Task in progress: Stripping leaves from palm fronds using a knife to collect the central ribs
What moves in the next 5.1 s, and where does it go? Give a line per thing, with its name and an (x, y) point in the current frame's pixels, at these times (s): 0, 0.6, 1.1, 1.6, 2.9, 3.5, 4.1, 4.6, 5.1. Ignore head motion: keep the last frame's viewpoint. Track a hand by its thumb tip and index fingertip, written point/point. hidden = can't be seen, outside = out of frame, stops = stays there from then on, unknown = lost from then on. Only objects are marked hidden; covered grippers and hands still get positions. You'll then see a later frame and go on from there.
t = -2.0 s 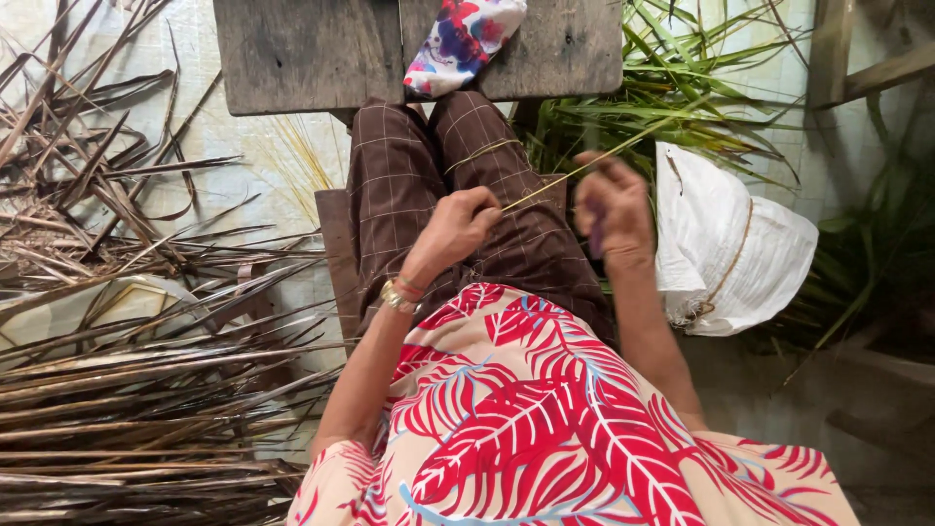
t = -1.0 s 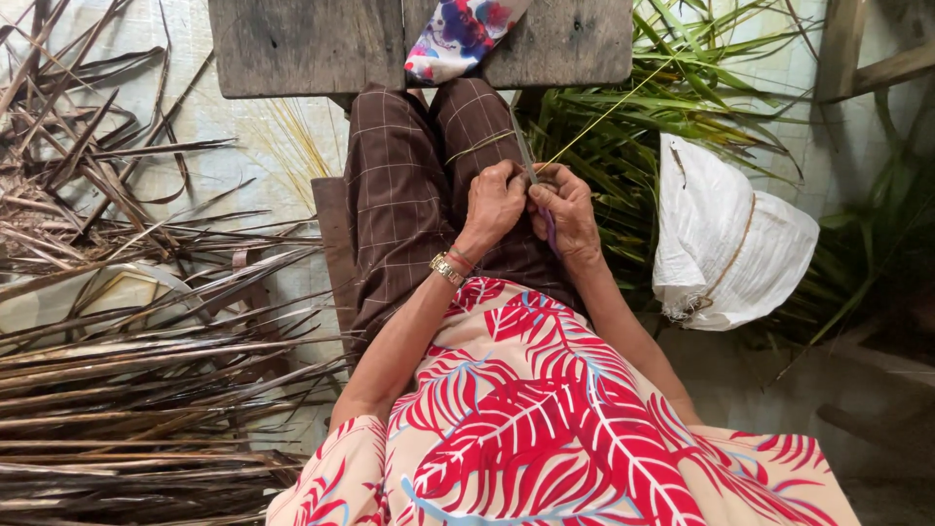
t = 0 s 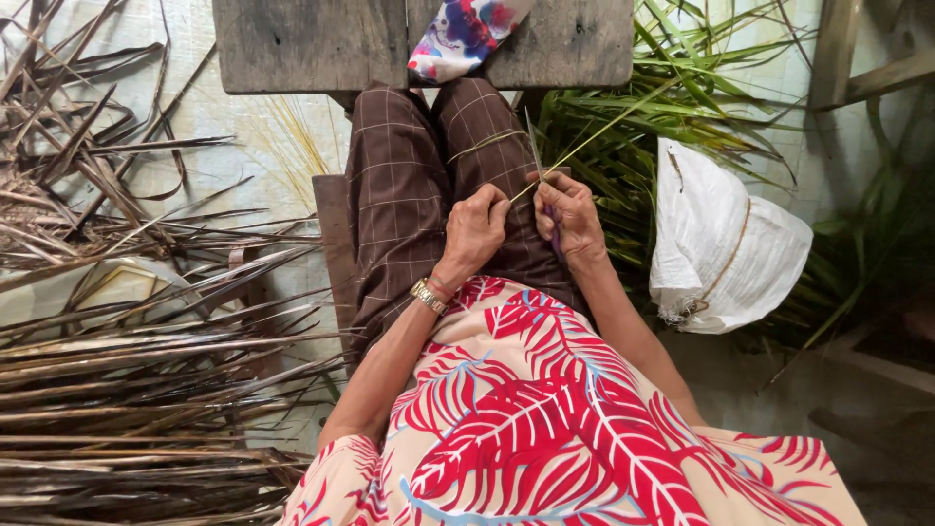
purple-handled knife: (542, 181) (560, 175) (594, 170) (539, 197) (551, 178) (557, 179) (580, 173) (567, 173) (550, 195)
thin yellow-green palm rib: (592, 137) (571, 164) (565, 174) (590, 154) (553, 171) (561, 167) (528, 189) (538, 190) (545, 189)
left hand: (505, 204)/(505, 204) (442, 237)/(440, 234) (416, 233)/(416, 231) (491, 215)/(491, 212) (446, 234)/(448, 240) (496, 222)/(499, 221) (485, 221)/(487, 218) (509, 213)/(507, 217) (509, 217)/(506, 217)
right hand: (537, 184)/(534, 176) (556, 174)/(553, 170) (589, 166)/(584, 159) (532, 198)/(527, 183) (547, 179)/(548, 174) (551, 180)/(547, 171) (573, 170)/(567, 154) (561, 176)/(554, 165) (544, 197)/(538, 180)

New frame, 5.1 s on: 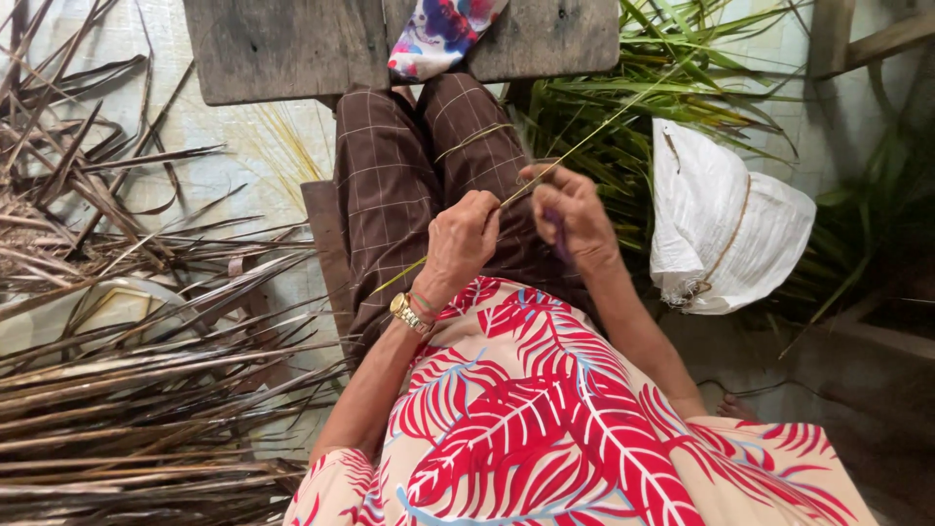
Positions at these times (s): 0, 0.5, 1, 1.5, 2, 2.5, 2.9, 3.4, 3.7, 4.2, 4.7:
purple-handled knife: (541, 187) (592, 154) (611, 148) (647, 152) (646, 163) (517, 177) (523, 167) (522, 175) (551, 165) (641, 127) (551, 169)
thin yellow-green palm rib: (535, 181) (513, 199) (492, 201) (458, 206) (262, 142) (386, 175) (388, 211) (418, 241) (430, 255) stops
left hand: (499, 212)/(496, 212) (459, 239)/(464, 236) (407, 249)/(412, 250) (349, 260)/(353, 257) (288, 167)/(284, 165) (428, 164)/(420, 162) (496, 212)/(491, 205) (504, 184)/(509, 181) (520, 191)/(526, 189) (513, 196)/(519, 199) (532, 187)/(535, 183)
right hand: (534, 190)/(527, 173) (587, 153)/(578, 142) (607, 146)/(595, 135) (645, 132)/(635, 124) (647, 141)/(641, 134) (513, 184)/(502, 159) (518, 174)/(510, 155) (519, 188)/(513, 164) (547, 174)/(538, 160) (634, 124)/(629, 117) (548, 179)/(542, 167)

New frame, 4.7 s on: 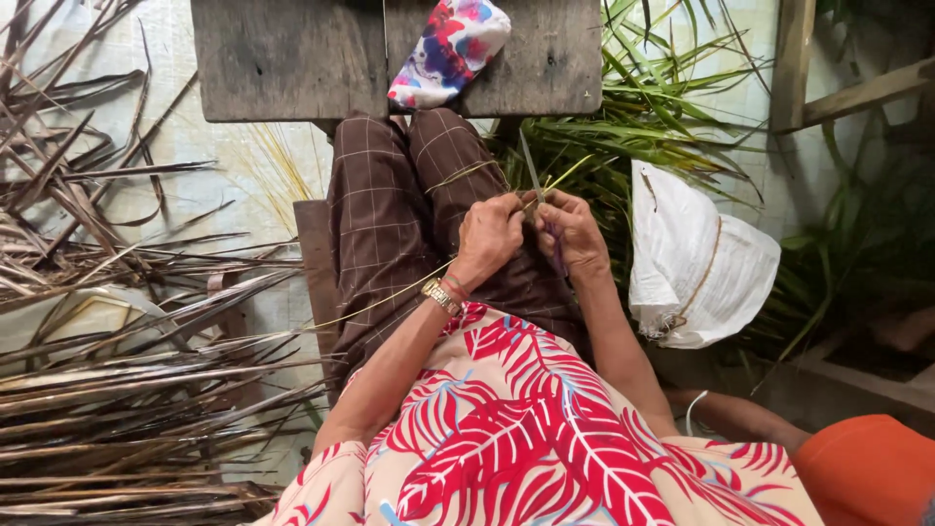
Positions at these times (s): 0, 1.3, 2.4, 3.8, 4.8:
purple-handled knife: (541, 199) (567, 188) (590, 185) (559, 194) (541, 201)
thin yellow-green palm rib: (424, 279) (431, 273) (441, 267) (437, 268) (426, 274)
right hand: (538, 208)/(532, 196) (564, 183)/(553, 175) (589, 179)/(579, 165) (556, 192)/(547, 184) (537, 200)/(532, 192)

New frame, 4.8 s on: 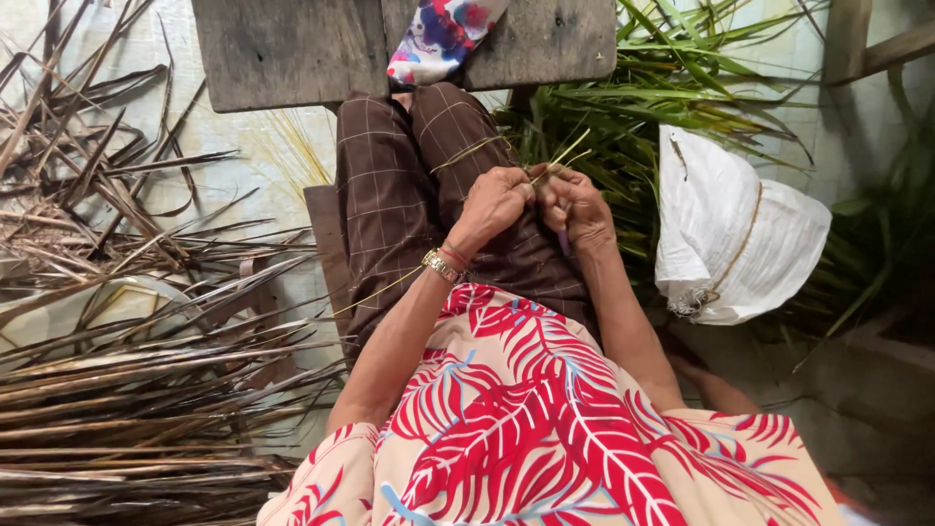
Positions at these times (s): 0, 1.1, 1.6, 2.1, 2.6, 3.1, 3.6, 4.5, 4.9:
purple-handled knife: (552, 178) (550, 185) (511, 193) (521, 188) (518, 189) (617, 178) (606, 224) (572, 172) (571, 179)
thin yellow-green palm rib: (435, 259) (211, 145) (181, 189) (277, 208) (301, 207) hidden hidden hidden hidden
left hand: (529, 187)/(535, 195) (184, 130)/(217, 135) (147, 167)/(142, 173) (285, 216)/(294, 213) (309, 219)/(307, 221) (322, 135)/(318, 136) (393, 110)/(341, 105) (392, 110)/(356, 100) (390, 108)/(357, 98)
right hand: (547, 178)/(542, 169) (541, 186)/(539, 177) (504, 197)/(503, 190) (514, 193)/(512, 183) (510, 194)/(510, 186) (597, 159)/(601, 162) (598, 222)/(598, 219) (568, 178)/(574, 175) (564, 181)/(568, 181)

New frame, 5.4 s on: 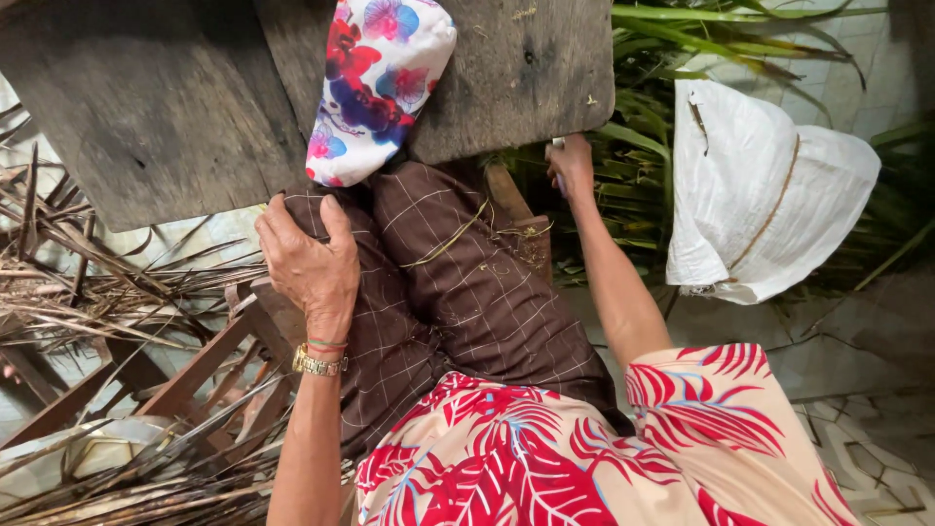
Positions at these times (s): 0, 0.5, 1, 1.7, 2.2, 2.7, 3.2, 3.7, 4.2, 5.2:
purple-handled knife: (558, 149) (560, 232) (543, 207) (520, 173) (579, 162) (586, 166) (594, 169) (637, 230) outside (629, 404)
long green palm leaflet: hidden hidden hidden hidden hidden hidden hidden (588, 247) (808, 434) (645, 204)
left hand: (328, 202)/(282, 195) (330, 203)/(284, 197) (330, 206)/(285, 199) (330, 205)/(286, 199) (331, 204)/(287, 197) (342, 205)/(295, 197) (346, 208)/(297, 199) (346, 218)/(293, 210) (587, 358)/(592, 343) (656, 344)/(644, 321)
right hand: (546, 154)/(547, 151) (547, 244)/(546, 239) (595, 84)/(591, 101) (520, 176)/(516, 166) (576, 161)/(581, 169) (553, 175)/(567, 175) (590, 180)/(596, 172) (622, 237)/(624, 237) (908, 521)/(903, 517) (632, 416)/(642, 391)

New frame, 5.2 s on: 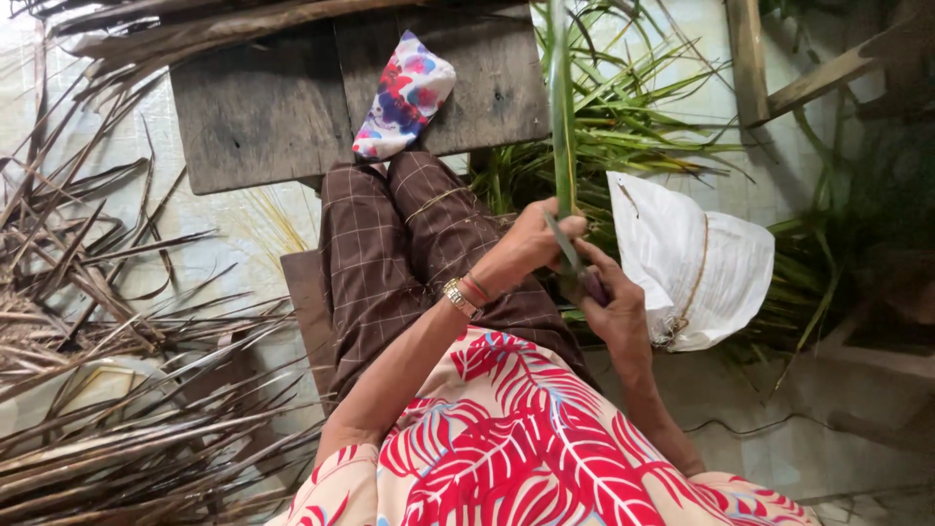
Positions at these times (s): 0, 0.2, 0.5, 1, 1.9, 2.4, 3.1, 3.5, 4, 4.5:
purple-handled knife: (576, 263) (568, 268) (557, 266) (558, 261) (552, 265) (543, 268) stops
long green palm leaflet: (561, 102) (549, 124) (527, 134) (533, 149) (544, 177) (529, 178) (538, 181) stops
left hand: (589, 221)/(583, 224) (535, 225)/(527, 224) (512, 230)/(509, 233) (506, 239)/(492, 219) (489, 223)/(485, 233) (486, 247)/(477, 241) stops
right hand: (581, 281)/(581, 241) (566, 290)/(571, 260) (554, 284)/(561, 256) (560, 276)/(563, 260) (551, 275)/(547, 249) (549, 283)/(546, 261) stops

